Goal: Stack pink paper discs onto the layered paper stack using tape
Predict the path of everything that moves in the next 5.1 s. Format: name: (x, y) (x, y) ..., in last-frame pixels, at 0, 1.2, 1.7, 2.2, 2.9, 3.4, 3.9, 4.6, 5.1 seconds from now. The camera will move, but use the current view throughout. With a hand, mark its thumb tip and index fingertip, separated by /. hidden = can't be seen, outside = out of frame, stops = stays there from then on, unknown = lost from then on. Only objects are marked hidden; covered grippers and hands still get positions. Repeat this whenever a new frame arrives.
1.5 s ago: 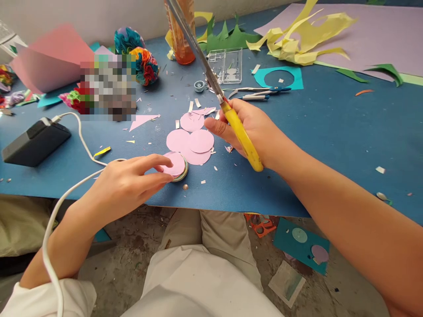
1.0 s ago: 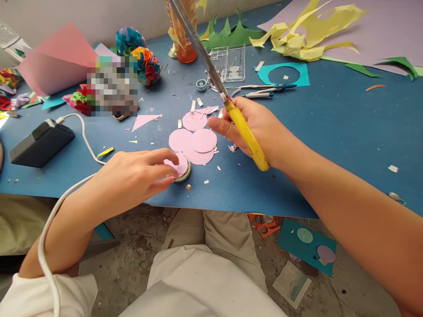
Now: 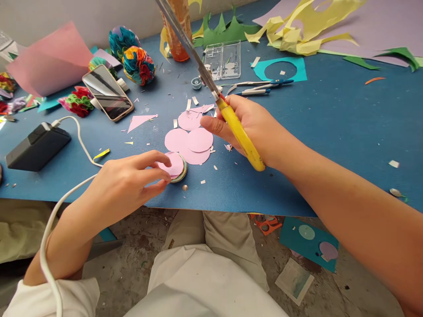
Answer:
scissors with red and yellow handles: (219, 100) (219, 99) (219, 100) (219, 101) (219, 101) (217, 102) (222, 97) (227, 89) (228, 89)
left hand: (165, 177)/(165, 179) (165, 176)/(167, 179) (166, 176)/(166, 178) (168, 176)/(169, 176) (163, 177)/(165, 178) (138, 176)/(149, 169) (170, 188)/(176, 180) (180, 175)/(166, 169) (183, 179)/(181, 161)
right hand: (194, 118)/(218, 122) (193, 118)/(219, 122) (193, 116)/(219, 123) (193, 117)/(219, 122) (194, 116)/(219, 123) (191, 119)/(219, 123) (197, 114)/(220, 118) (199, 109)/(222, 113) (198, 108)/(223, 113)

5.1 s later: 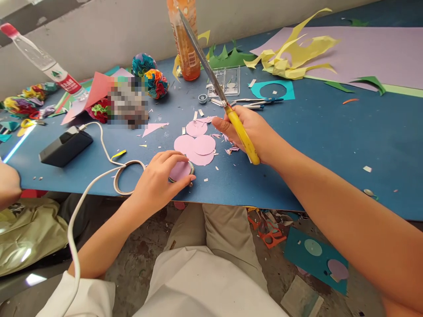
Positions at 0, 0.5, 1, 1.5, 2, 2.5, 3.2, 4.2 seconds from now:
scissors with red and yellow handles: (227, 107) (226, 108) (225, 109) (227, 110) (237, 148) (237, 196) (243, 190) (250, 185)
left hand: (190, 176)/(188, 161) (186, 177)/(189, 168) (182, 175)/(187, 174) (180, 187)/(187, 174) (177, 191)/(183, 175) (171, 181)/(171, 173) (171, 188)/(166, 182) (164, 180)/(171, 180)
right hand: (205, 119)/(224, 124) (205, 119)/(224, 124) (205, 120)/(224, 124) (213, 123)/(231, 119) (233, 154)/(254, 144) (233, 200)/(275, 191) (252, 198)/(287, 178) (255, 197)/(282, 157)

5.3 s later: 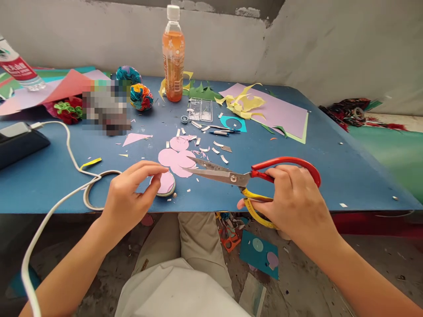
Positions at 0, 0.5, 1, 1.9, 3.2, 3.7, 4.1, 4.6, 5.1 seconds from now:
scissors with red and yellow handles: (243, 180) (234, 194) (236, 197) (236, 200) (235, 170) (232, 168) stops
small piece of white tape: hidden hidden hidden (183, 186) (173, 197) (179, 221) (180, 221) (169, 188) (167, 188)
left hand: (161, 176)/(169, 173) (188, 182)/(183, 182) (185, 185)/(187, 186) (181, 183)/(183, 189) (170, 193)/(173, 202) (174, 217)/(178, 228) (174, 218)/(176, 228) (165, 191)/(165, 190) (163, 191)/(163, 191)
right hand: (240, 191)/(262, 171) (238, 203)/(257, 181) (246, 204)/(262, 185) (242, 209)/(259, 189) (242, 178)/(249, 170) (178, 227)/(172, 222) (185, 217)/(181, 222) (174, 187)/(170, 190) (169, 185)/(170, 185)

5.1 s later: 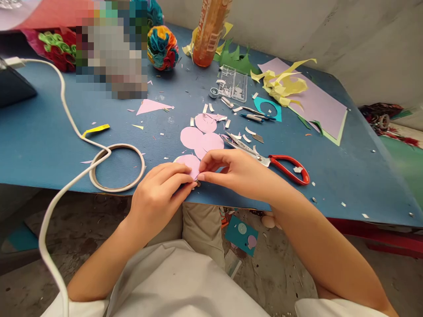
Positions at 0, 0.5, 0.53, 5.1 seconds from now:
left hand: (192, 182)/(192, 182) (188, 183)/(196, 182) (188, 183)/(197, 182) (192, 182)/(190, 169)
right hand: (201, 175)/(200, 176) (198, 177)/(208, 167) (199, 177)/(209, 166) unknown

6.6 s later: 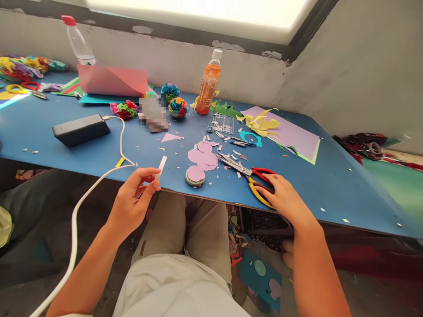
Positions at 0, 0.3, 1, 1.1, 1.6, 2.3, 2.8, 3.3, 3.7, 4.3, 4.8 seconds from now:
scissors with red and yellow handles: (248, 173) (252, 172) (247, 194) (238, 201) (227, 204) (222, 204) (224, 201) (223, 198) (223, 198) (236, 200) (254, 170)
thin white tape roll: (157, 173) (163, 183) (180, 185) (179, 184) (178, 184) (178, 183) (177, 183) (151, 171) stops
small piece of white tape: hidden hidden hidden hidden hidden hidden hidden hidden hidden (187, 177) (201, 184)
left hand: (157, 182)/(159, 173) (163, 195)/(149, 169) (174, 197)/(171, 183) (175, 198)/(172, 184) (176, 200)/(173, 184) (177, 197)/(173, 187) (176, 198)/(173, 187) (175, 182)/(182, 176) (185, 189)/(192, 186) (184, 178)/(189, 180) (199, 187)/(197, 181)
right hand: (254, 182)/(257, 175) (258, 181)/(263, 175) (240, 207)/(257, 188) (237, 211)/(247, 193) (235, 212)/(235, 197) (229, 209)/(229, 199) (230, 205)/(231, 195) (231, 203)/(234, 192) (230, 202)/(234, 192) (245, 204)/(249, 193) (252, 180)/(255, 174)

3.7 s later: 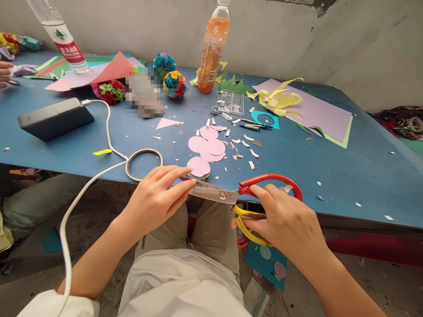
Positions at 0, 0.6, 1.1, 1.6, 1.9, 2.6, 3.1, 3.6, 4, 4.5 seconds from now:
scissors with red and yellow handles: (233, 196) (249, 197) (273, 160) stops
small piece of white tape: hidden (186, 175) (205, 182) (214, 196) (222, 173) (207, 171) (205, 172) (204, 173) (205, 174) (208, 173)
left hand: (185, 189)/(194, 185) (182, 177)/(188, 179) (202, 186)/(199, 179) (207, 208)/(213, 197) (205, 177)/(205, 163) (207, 171)/(209, 171) (209, 172)/(207, 172) (206, 171)/(206, 172) stops
right hand: (243, 203)/(248, 189) (263, 206)/(269, 190) (273, 174)/(276, 165) (217, 199)/(215, 196) (228, 175)/(223, 175) (213, 170)/(207, 175) (210, 171)/(205, 175) (207, 172)/(204, 176) (204, 173)/(209, 167) (208, 173)/(211, 172)

